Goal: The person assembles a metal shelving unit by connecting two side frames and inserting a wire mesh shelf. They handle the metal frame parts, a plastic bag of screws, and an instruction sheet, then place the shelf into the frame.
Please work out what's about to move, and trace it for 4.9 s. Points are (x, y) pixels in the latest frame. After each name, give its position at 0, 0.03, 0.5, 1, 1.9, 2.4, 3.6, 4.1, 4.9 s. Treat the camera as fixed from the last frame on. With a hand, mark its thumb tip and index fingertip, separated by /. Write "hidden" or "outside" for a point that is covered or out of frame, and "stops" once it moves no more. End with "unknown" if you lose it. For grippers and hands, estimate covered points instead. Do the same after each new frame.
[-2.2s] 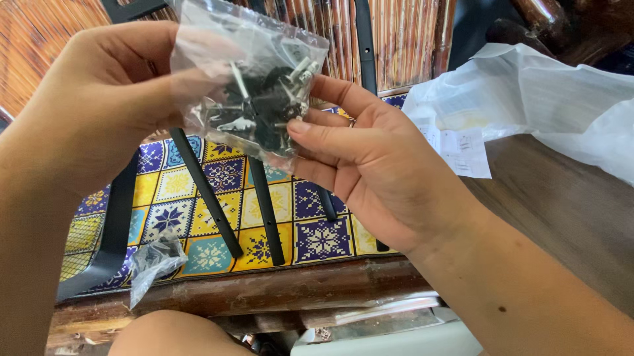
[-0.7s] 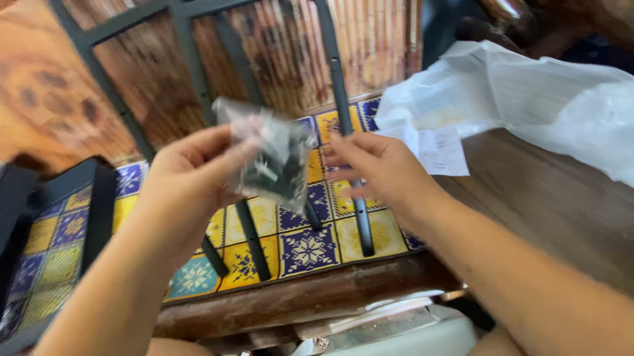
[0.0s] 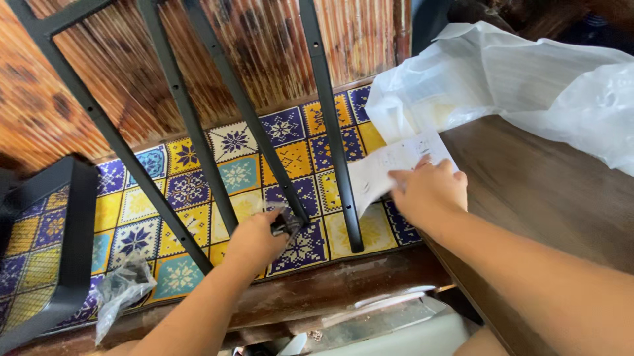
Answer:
clear plastic bag of screws and hardware: (284, 222) (286, 217) (277, 226) (246, 257) stops
white instruction sheet: (398, 168) (398, 166) (306, 109) (100, 111) hidden hidden (130, 94) (143, 94) (131, 95)
left hand: (286, 235)/(279, 210) (288, 236)/(283, 212) (281, 115)/(317, 116) (118, 113)/(154, 97) outside/(41, 99) outside/(45, 100) outside/(23, 79) outside/(10, 54) outside
right hand: (398, 189)/(396, 173) (399, 180)/(398, 165) (366, 154)/(325, 118) (338, 83)/(323, 62) outside outside outside outside outside

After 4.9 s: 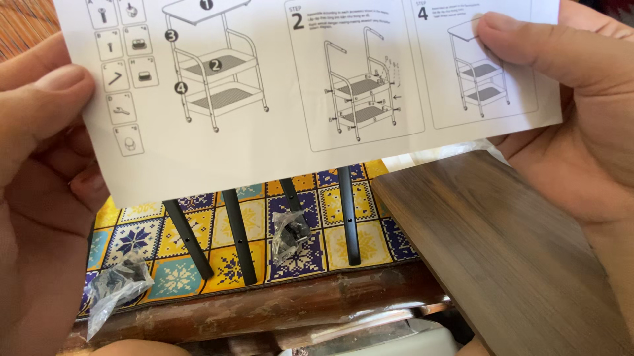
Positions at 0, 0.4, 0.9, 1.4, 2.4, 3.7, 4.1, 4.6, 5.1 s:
left hand: (79, 83)/(120, 30) (80, 82)/(133, 34) (81, 88)/(128, 42) (86, 85)/(128, 45) (85, 85)/(122, 42) (81, 95)/(132, 47) (79, 95)/(131, 46) (80, 98)/(137, 51) (77, 98)/(120, 54)

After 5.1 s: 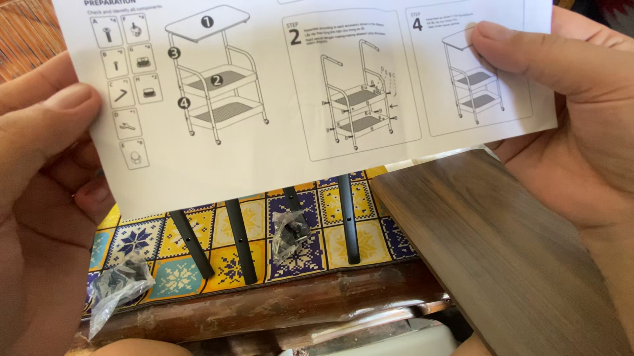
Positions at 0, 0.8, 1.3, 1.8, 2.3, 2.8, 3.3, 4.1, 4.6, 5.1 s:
left hand: (83, 103)/(124, 60) (86, 106)/(130, 61) (90, 109)/(137, 66) (85, 111)/(121, 66) (86, 112)/(135, 68) (85, 113)/(132, 67) (85, 108)/(130, 68) (86, 110)/(133, 72) (84, 114)/(129, 71) (85, 117)/(119, 67)

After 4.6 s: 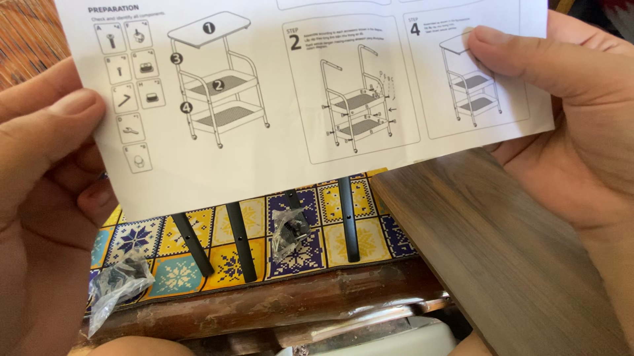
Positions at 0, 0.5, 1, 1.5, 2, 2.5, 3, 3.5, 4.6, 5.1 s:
white instruction sheet: (314, 87) (314, 86) (315, 87) (318, 88) (319, 90) (321, 94) (320, 94) (324, 97) (324, 98) (327, 102)
left hand: (82, 110)/(128, 67) (83, 114)/(118, 63) (87, 113)/(121, 63) (84, 112)/(120, 63) (89, 110)/(127, 64) (98, 113)/(134, 67) (99, 112)/(134, 69) (110, 117)/(136, 82) (111, 115)/(134, 83) (121, 123)/(144, 92)
right hand: (486, 35)/(446, 24) (487, 36)/(443, 25) (486, 40)/(443, 29) (488, 41)/(442, 30) (485, 45)/(448, 35) (485, 51)/(448, 40) (483, 51)/(446, 40) (482, 58)/(445, 45) (481, 63)/(447, 51) (479, 68)/(448, 58)

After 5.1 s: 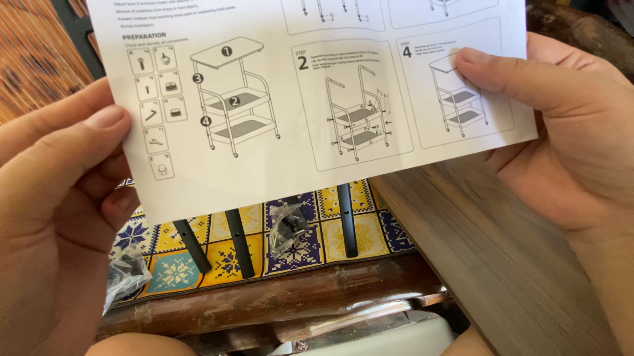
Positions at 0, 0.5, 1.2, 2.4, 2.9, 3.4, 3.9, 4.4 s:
white instruction sheet: (315, 94) (317, 89) (280, 88) (276, 88) stops
left hand: (102, 120)/(127, 88) (97, 122)/(122, 82) (63, 124)/(90, 82) (61, 121)/(85, 75) (61, 122)/(81, 72) (61, 121)/(85, 70) (66, 127)/(89, 78) (49, 131)/(76, 83)
right hand: (473, 55)/(442, 46) (485, 41)/(446, 37) (493, 22)/(444, 46) (496, 19)/(452, 33) (496, 21)/(453, 37) (492, 25)/(449, 39) (492, 27)/(447, 43) (486, 27)/(439, 46)

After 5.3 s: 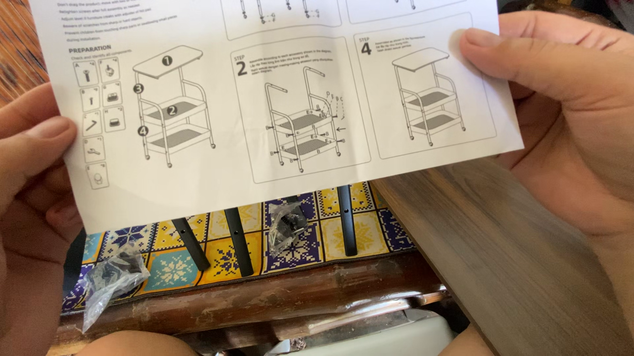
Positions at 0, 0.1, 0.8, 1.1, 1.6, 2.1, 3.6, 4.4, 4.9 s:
clear plastic bag of screws and hardware: (287, 226) (287, 226) (287, 226) (287, 226) (287, 226) (287, 226) (265, 168) (274, 165) (279, 163)
white instruction sheet: (277, 95) (278, 95) (433, 113) (479, 135) (471, 151) (412, 163) stops
left hand: (63, 131)/(86, 91) (62, 130)/(84, 92) (161, 193)/(172, 173) (147, 217)/(158, 200) (131, 233)/(140, 219) (220, 230)/(221, 219) (233, 158)/(240, 159) (241, 180)/(238, 156) (253, 181)/(240, 157)
right hand: (482, 35)/(434, 55) (483, 33)/(435, 51) (475, 166)/(472, 171) (497, 166)/(490, 164) (498, 174)/(490, 176) (413, 180)/(409, 171) (317, 168)/(305, 159) (319, 169)/(298, 154) (323, 172)/(306, 161)

